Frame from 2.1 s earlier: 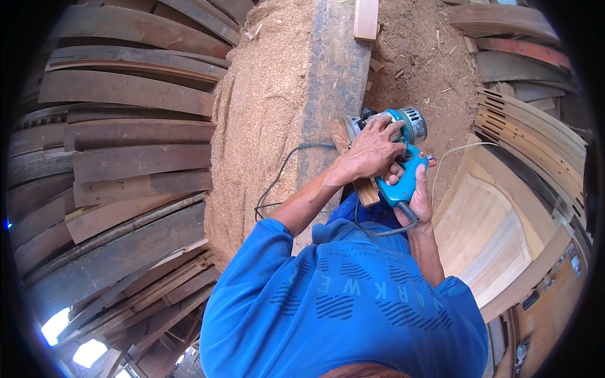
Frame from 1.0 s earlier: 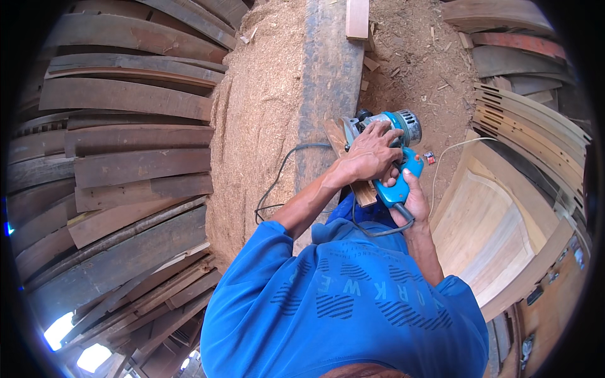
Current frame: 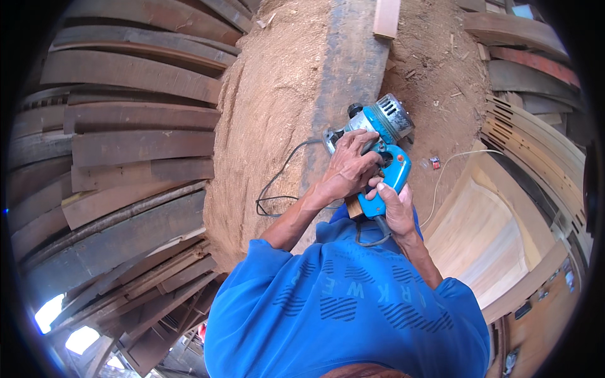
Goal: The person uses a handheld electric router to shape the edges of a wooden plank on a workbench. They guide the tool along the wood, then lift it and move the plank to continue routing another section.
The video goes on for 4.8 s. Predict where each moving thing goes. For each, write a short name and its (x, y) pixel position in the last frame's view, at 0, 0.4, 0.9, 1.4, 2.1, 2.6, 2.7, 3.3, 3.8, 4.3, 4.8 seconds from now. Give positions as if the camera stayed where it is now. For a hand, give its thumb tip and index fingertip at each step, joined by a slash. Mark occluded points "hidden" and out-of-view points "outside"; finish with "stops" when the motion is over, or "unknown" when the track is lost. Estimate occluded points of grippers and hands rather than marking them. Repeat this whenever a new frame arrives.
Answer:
teal electric router: (378, 139) (366, 139) stops
right hand: (382, 184)/(379, 176) (381, 179)/(382, 167) (381, 176)/(379, 169) (380, 176)/(375, 173) (382, 174)/(378, 165) (383, 173)/(380, 161) (382, 172)/(379, 162) (387, 170)/(379, 161) (390, 167)/(377, 164) stops

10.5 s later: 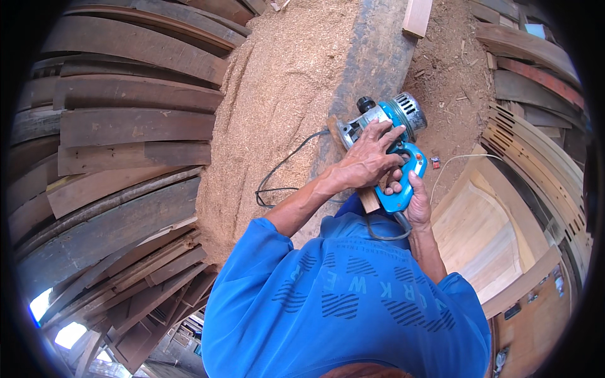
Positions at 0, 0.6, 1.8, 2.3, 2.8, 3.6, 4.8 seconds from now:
teal electric router: (390, 134) (390, 134) (502, 101) (483, 117) (470, 91) outside outside
black power cord: (272, 170) (272, 170) (363, 136) (366, 131) (393, 129) (450, 64) (420, 67)
left hand: (387, 169)/(402, 162) (390, 168)/(403, 157) (334, 143)/(327, 127) (337, 138)/(327, 121) (404, 35)/(384, 17) (408, 23)/(400, 5) (410, 25)/(408, 5)
right hand: (413, 171)/(404, 158) (413, 169)/(402, 159) (506, 111)/(507, 104) (486, 124)/(491, 116) (473, 109)/(473, 102) outside outside

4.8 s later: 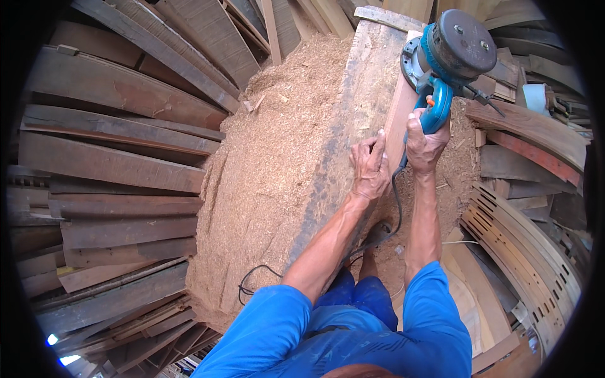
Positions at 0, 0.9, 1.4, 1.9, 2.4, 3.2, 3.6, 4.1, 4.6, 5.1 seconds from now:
teal electric router: (444, 62) hidden hidden hidden hidden (444, 73) (439, 53) (445, 48) (450, 71) (440, 95)
black power cord: (369, 246) (359, 250) (312, 264) (306, 244) (322, 291) (288, 284) (408, 250) (403, 229) (403, 229) (421, 226)
left hand: (382, 156)/(383, 131) (386, 144)/(384, 124) (261, 270)/(256, 250) (252, 261)/(253, 260) (447, 302)/(449, 297) (264, 259)/(265, 255) (413, 292)/(411, 283) (394, 156)/(369, 128) (385, 168)/(370, 136) (379, 153)/(377, 130)
right hand: (414, 114)/(428, 99) (419, 78)/(431, 69) unknown

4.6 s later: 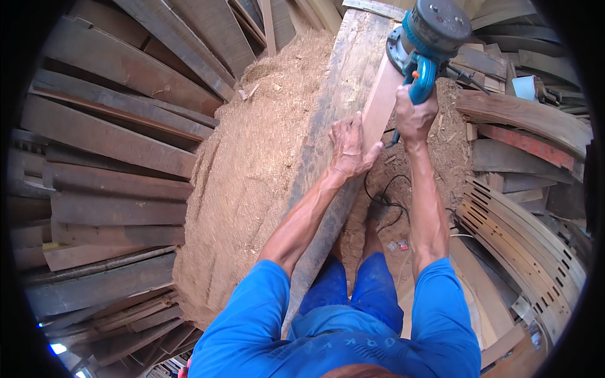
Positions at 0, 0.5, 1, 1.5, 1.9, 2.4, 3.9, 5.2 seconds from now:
teal electric router: (428, 43) (420, 65) (425, 50) (429, 24) (425, 30) (428, 16) (418, 60) (411, 98)
black power cord: (389, 194) (412, 193) (390, 186) (389, 178) (389, 179) (389, 178) (413, 191) (420, 207)
left hand: (373, 145)/(357, 112) (367, 130)/(364, 107) (369, 129)/(365, 107) (367, 129)/(365, 107) (367, 128)/(365, 107) (366, 127)/(365, 108) (362, 124)/(365, 111) (360, 123)/(363, 116)
right hand: (404, 86)/(415, 73) (385, 114)/(399, 103) (390, 97)/(404, 84) (404, 61)/(414, 48) (399, 71)/(411, 58) (405, 52)/(415, 40) (383, 105)/(398, 91) (370, 149)/(384, 138)

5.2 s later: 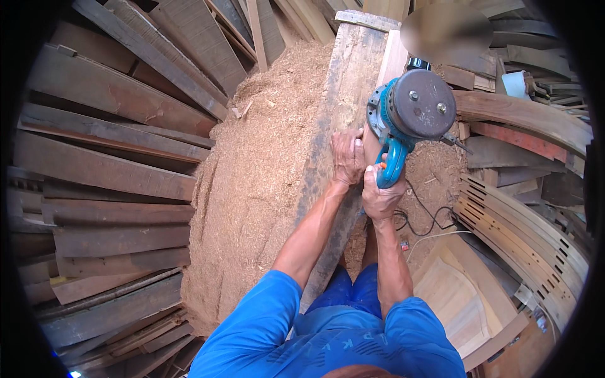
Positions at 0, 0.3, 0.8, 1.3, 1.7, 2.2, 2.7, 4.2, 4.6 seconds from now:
teal electric router: (409, 116) (411, 104) (415, 85) (421, 47) (423, 37) (404, 120) (407, 90) (390, 163) (394, 145)
black power cord: (421, 219) (420, 215) (414, 211) (390, 198) (389, 199) (421, 212) (424, 205) (423, 232) (422, 225)
left hand: (359, 141)/(361, 133) (360, 141)/(360, 133) (362, 141)/(362, 132) (362, 143)/(362, 133) (359, 140)/(361, 132) (355, 143)/(360, 133) (354, 145)/(360, 133) (345, 177)/(348, 159) (345, 176)/(348, 158)
right hand: (371, 168)/(384, 156) (373, 157)/(386, 144) (379, 136)/(392, 123) (393, 92)/(403, 80) (397, 77)/(406, 66) (369, 171)/(382, 158) (382, 126)/(394, 117) (357, 213)/(368, 204) (356, 194)/(367, 184)

